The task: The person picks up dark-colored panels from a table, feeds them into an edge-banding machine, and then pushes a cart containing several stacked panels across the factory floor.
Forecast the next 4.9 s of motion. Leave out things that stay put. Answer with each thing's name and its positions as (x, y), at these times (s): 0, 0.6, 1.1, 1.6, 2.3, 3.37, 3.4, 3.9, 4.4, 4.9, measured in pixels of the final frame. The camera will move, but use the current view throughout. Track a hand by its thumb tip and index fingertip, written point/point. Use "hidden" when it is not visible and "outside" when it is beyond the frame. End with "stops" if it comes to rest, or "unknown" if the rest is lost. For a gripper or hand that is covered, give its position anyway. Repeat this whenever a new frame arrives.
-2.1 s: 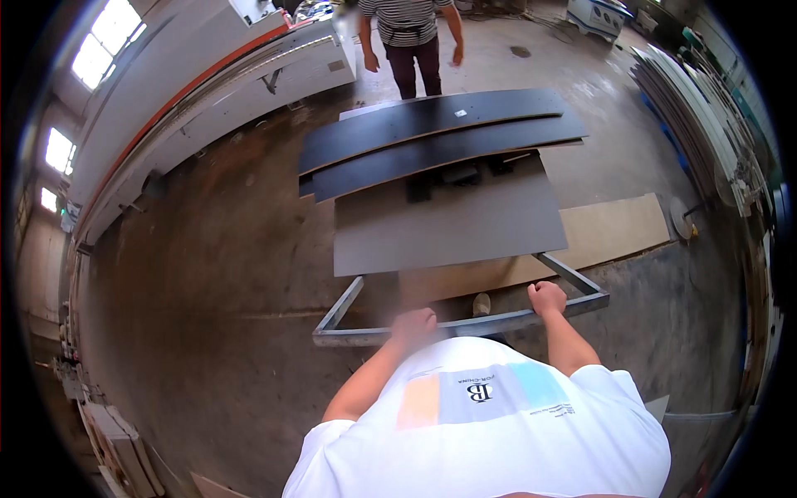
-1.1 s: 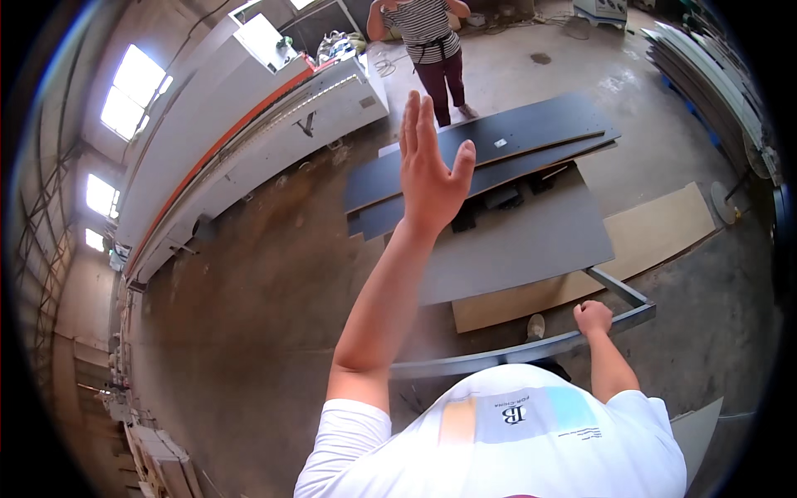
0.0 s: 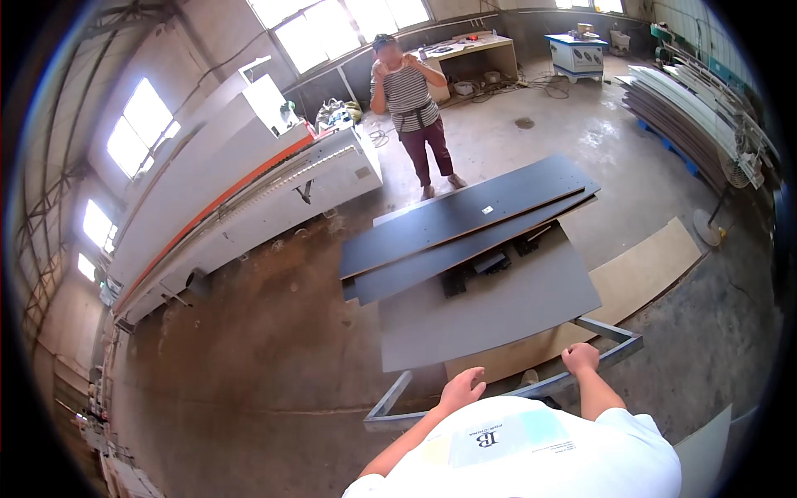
left hand: (485, 384)/(482, 369) (474, 396)/(471, 387) (474, 390)/(471, 382) (484, 328)/(486, 322) (488, 383)/(488, 384) (417, 296)/(395, 271) (413, 287)/(389, 261) (497, 321)/(502, 318) (452, 375)/(453, 374) (456, 377)/(454, 373)
right hand: (568, 351)/(572, 355) (570, 351)/(574, 354) (569, 350)/(573, 353) (569, 353)/(573, 358) (553, 353)/(557, 356) (557, 360)/(562, 366) (557, 361)/(562, 367) (554, 363)/(560, 368) (554, 361)/(559, 363) (557, 360)/(562, 362)

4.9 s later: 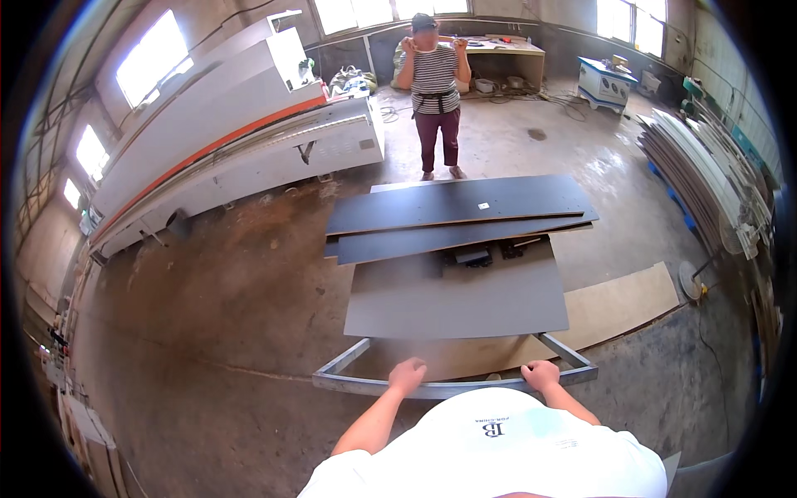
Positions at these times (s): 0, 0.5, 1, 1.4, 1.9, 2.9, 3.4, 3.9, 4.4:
left hand: (423, 366)/(422, 362) (439, 292)/(432, 267) (470, 323)/(465, 304) (477, 312)/(476, 293) (429, 366)/(429, 364) (426, 365)/(423, 363) (438, 405)/(437, 400) (413, 434)/(412, 428) (331, 403)/(333, 409)
right hand: (525, 368)/(528, 371) (522, 369)/(526, 372) (518, 370)/(521, 374) (518, 372)/(522, 376) (518, 372)/(522, 374) (509, 386)/(522, 378) (492, 386)/(509, 377) (491, 388)/(510, 385) (487, 394)/(506, 388)

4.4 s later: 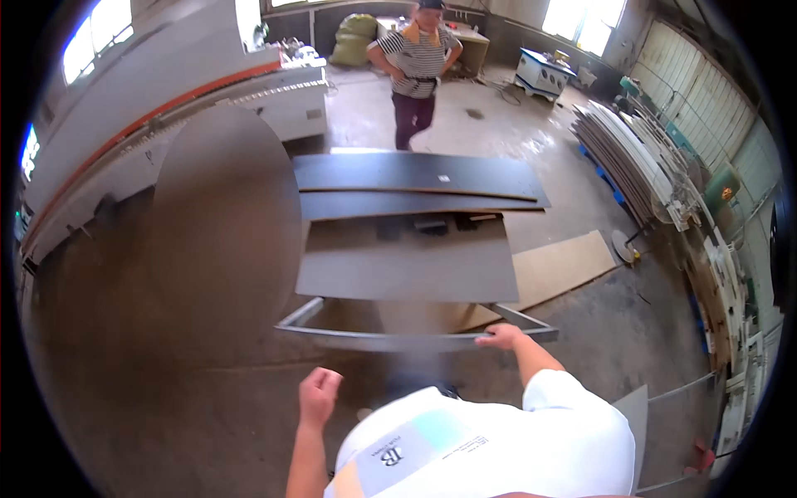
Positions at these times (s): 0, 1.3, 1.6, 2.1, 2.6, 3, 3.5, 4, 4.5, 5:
metal cart loaded with stacked panels: (408, 248) (380, 243) (373, 247) (338, 257) (308, 273) (280, 271) (262, 278) (248, 300) (217, 309) (185, 324)
left hand: (340, 374)/(343, 380) (272, 310)/(274, 310) (261, 307)/(263, 306) (209, 282)/(206, 284) (152, 230)/(153, 214) (137, 286)/(136, 284) (172, 268)/(175, 272) (161, 279)/(165, 280) (123, 267)/(127, 270) (125, 312)/(129, 312)
right hand: (479, 341)/(490, 336) (330, 354)/(351, 362) (321, 343)/(339, 358) (247, 327)/(271, 341) (214, 352)/(235, 351) (199, 357)/(212, 356) (189, 349)/(204, 350) (173, 360)/(186, 359) (159, 376)/(169, 376) (148, 397)/(156, 399)

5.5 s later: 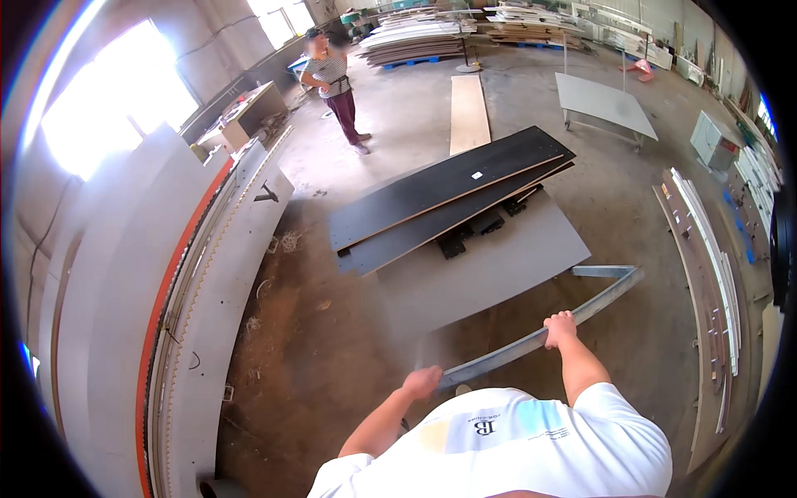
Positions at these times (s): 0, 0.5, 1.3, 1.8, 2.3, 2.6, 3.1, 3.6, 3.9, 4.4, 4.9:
metal cart loaded with stacked panels: (476, 251) (487, 273) (495, 320) (483, 344) (478, 356) stops
left hand: (441, 373)/(438, 375) (419, 394)/(416, 394) (425, 440)/(413, 435) (424, 460)/(416, 452) (419, 467)/(417, 461) (398, 470)/(395, 466) (396, 462)/(393, 462) stops
right hand: (552, 343)/(550, 330) (532, 372)/(533, 361) (513, 435)/(517, 424) (510, 465)/(515, 450) (504, 463)/(512, 460) (510, 463)/(517, 462) (511, 465)/(518, 463) (512, 462)/(518, 460) stops

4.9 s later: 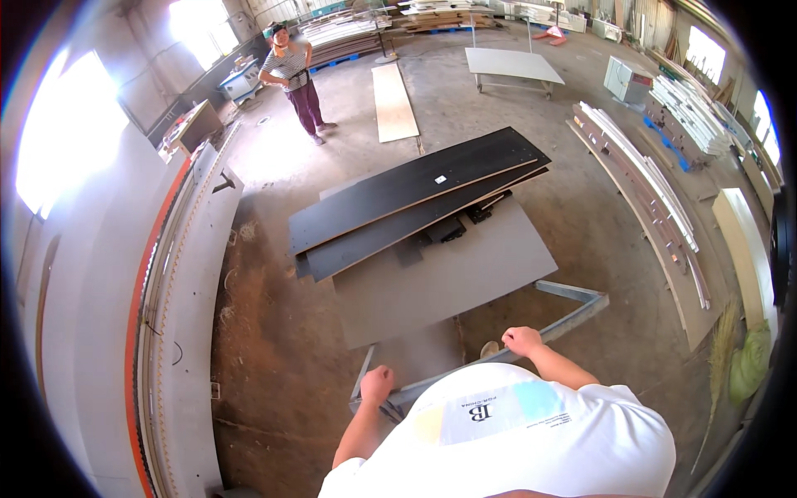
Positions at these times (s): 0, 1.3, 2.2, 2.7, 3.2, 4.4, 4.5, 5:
metal cart loaded with stacked panels: (436, 260) (438, 270) (452, 302) (452, 323) (454, 336) (449, 346) stops
left hand: (391, 371)/(389, 372) (385, 380)/(381, 380) (405, 427)/(387, 417) (414, 451)/(401, 433) (415, 465)/(405, 447) (419, 481)/(416, 464) stops
right hand: (505, 336)/(506, 339) (482, 363)/(489, 347) (486, 413)/(491, 393) (488, 422)/(504, 401) (495, 448)/(509, 419) (496, 457)/(514, 435) stops

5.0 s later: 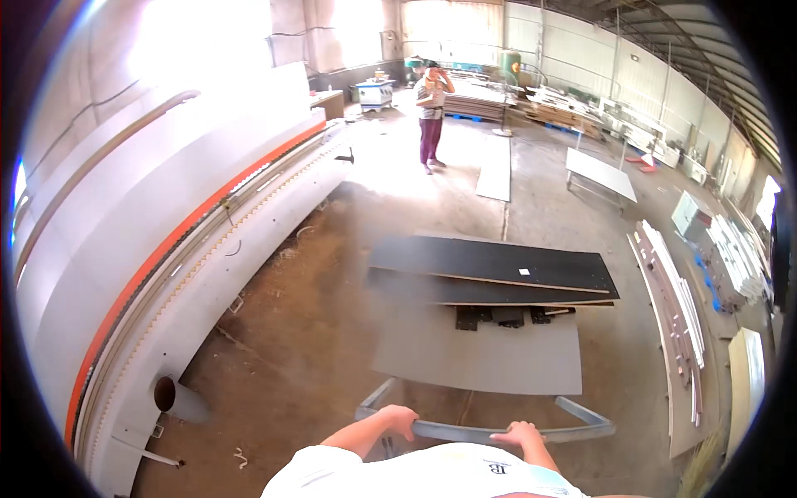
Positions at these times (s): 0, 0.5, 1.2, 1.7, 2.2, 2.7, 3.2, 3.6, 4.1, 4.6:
metal cart loaded with stacked panels: (483, 334) (483, 336) (489, 339) (486, 344) (483, 358) (497, 388) (497, 419) (476, 448) (458, 488) outside
left hand: (410, 438)/(415, 424) (409, 440)/(413, 424) (410, 437)/(410, 421) (408, 437)/(408, 421) (404, 451)/(405, 433) (387, 466)/(392, 446) (374, 491)/(374, 471) outside outside outside
right hand: (492, 439)/(510, 431) (492, 436)/(511, 428) (489, 435)/(507, 427) (489, 437)/(507, 428) (487, 449)/(506, 440) (473, 475)/(493, 460) outside/(479, 494) outside outside outside

